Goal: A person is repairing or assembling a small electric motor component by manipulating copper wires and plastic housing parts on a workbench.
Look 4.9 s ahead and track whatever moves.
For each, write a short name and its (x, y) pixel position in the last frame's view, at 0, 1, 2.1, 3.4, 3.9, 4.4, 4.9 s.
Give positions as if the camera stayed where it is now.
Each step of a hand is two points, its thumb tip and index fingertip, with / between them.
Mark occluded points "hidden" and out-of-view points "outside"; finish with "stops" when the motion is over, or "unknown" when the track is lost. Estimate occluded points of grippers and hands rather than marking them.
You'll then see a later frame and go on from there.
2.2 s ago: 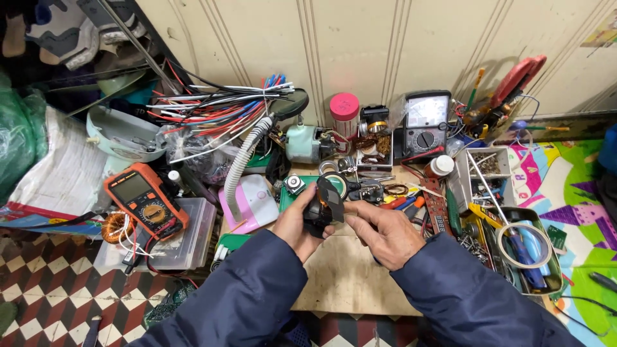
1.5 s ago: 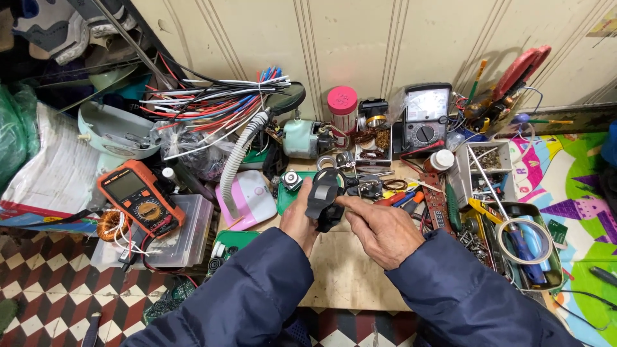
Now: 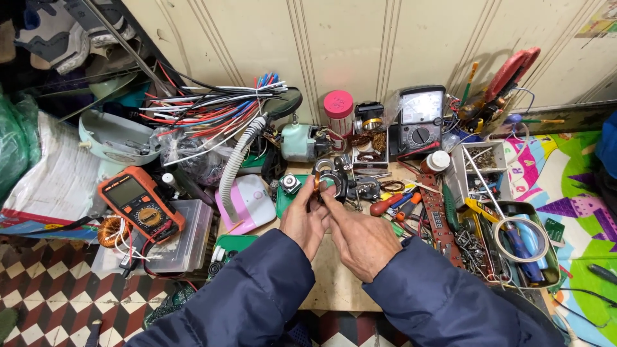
black plastic motor stator with copper coil: (331, 181) (321, 183) (333, 193) (342, 265) (342, 262) (340, 265) (336, 263)
left hand: (314, 180)/(325, 182) (302, 174)/(312, 182) (314, 182)/(331, 189) (325, 262)/(334, 220) (325, 261)/(335, 222) (324, 261)/(335, 228) (318, 256)/(328, 228)
right hand: (336, 223)/(326, 197) (329, 235)/(328, 230) (340, 231)/(338, 232) (347, 210)/(342, 211) (360, 215)/(354, 215) (357, 211)/(351, 214) (358, 214)/(353, 219)

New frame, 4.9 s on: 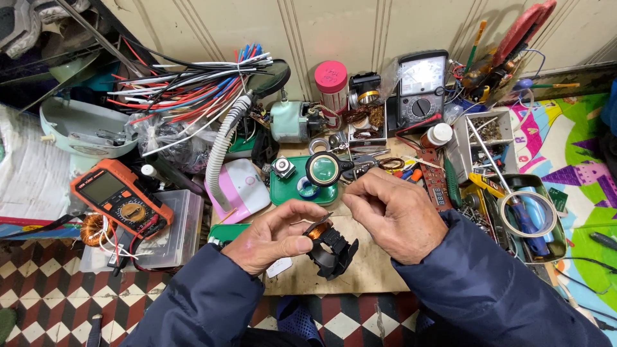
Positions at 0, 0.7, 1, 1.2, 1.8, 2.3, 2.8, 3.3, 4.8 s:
black plastic motor stator with copper coil: (331, 250) (316, 215) (313, 212) (313, 211) (306, 202) (304, 201) (302, 203) (301, 206) (306, 202)
left hand: (310, 244)/(320, 212) (319, 236)/(315, 189) (318, 238)/(308, 196) (315, 238)/(303, 206) (292, 235)/(310, 244) (290, 234)/(307, 239) (297, 244)/(306, 240) (296, 244)/(307, 244) (305, 233)/(284, 228)
right hand: (351, 196)/(346, 202) (348, 224)/(339, 217) (347, 231)/(340, 228) (346, 236)/(336, 226) (339, 251)/(335, 236) (339, 246)/(334, 233) (339, 242)/(337, 229) (340, 242)/(334, 226) (335, 267)/(323, 248)

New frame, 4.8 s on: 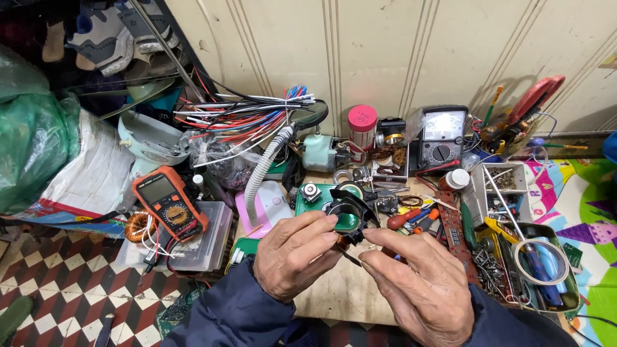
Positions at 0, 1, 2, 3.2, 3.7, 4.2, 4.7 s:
black plastic motor stator with copper coil: (349, 216) (346, 216) (349, 210) (342, 207) stops
left hand: (340, 246)/(330, 235) (337, 247)/(330, 224) (343, 242)/(335, 220) (338, 237)/(324, 221) (338, 227)/(326, 209) (330, 226)/(328, 214) (339, 226)/(337, 218)
right hand: (371, 275)/(364, 254) (359, 285)/(356, 269) (342, 272)/(344, 262) (368, 273)/(364, 264) (377, 242)/(369, 240) (364, 240)/(356, 240) (354, 220)/(348, 221)

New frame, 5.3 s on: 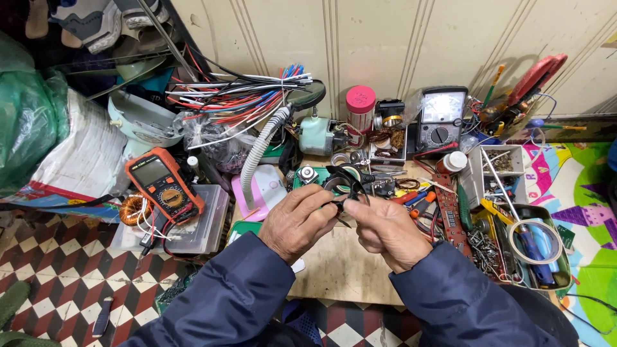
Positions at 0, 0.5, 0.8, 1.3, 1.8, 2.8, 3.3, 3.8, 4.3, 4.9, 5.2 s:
black plastic motor stator with copper coil: (342, 188) (344, 187) (344, 188) (349, 190) (343, 197) (344, 202) (344, 203) (348, 203) (340, 201) (341, 204) (349, 210)
left hand: (341, 213)/(337, 204) (338, 210)/(343, 201) (337, 210)/(342, 196) (338, 215)/(340, 191) (339, 224)/(331, 206) (342, 230)/(332, 212) (340, 231)/(335, 210) (337, 236)/(332, 219) (331, 228)/(320, 205) (337, 232)/(321, 198) (335, 233)/(327, 198)
right hand: (349, 207)/(351, 215) (349, 214)/(353, 217) (351, 218)/(344, 210) (357, 218)/(349, 212) (356, 225)/(347, 218) (354, 229)/(348, 227) (353, 230)/(347, 227) (351, 238)/(349, 229) (356, 247)/(347, 233) (365, 249)/(359, 247) (370, 239)/(363, 241)

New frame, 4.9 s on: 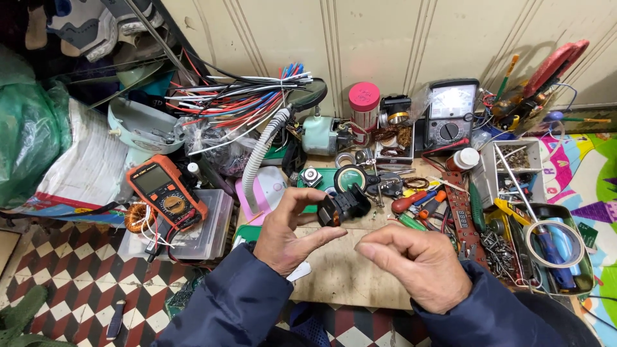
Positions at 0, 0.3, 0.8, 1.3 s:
left hand: (339, 236)/(322, 201) (338, 236)/(328, 200) (334, 225)/(322, 193) (327, 218)/(317, 187)

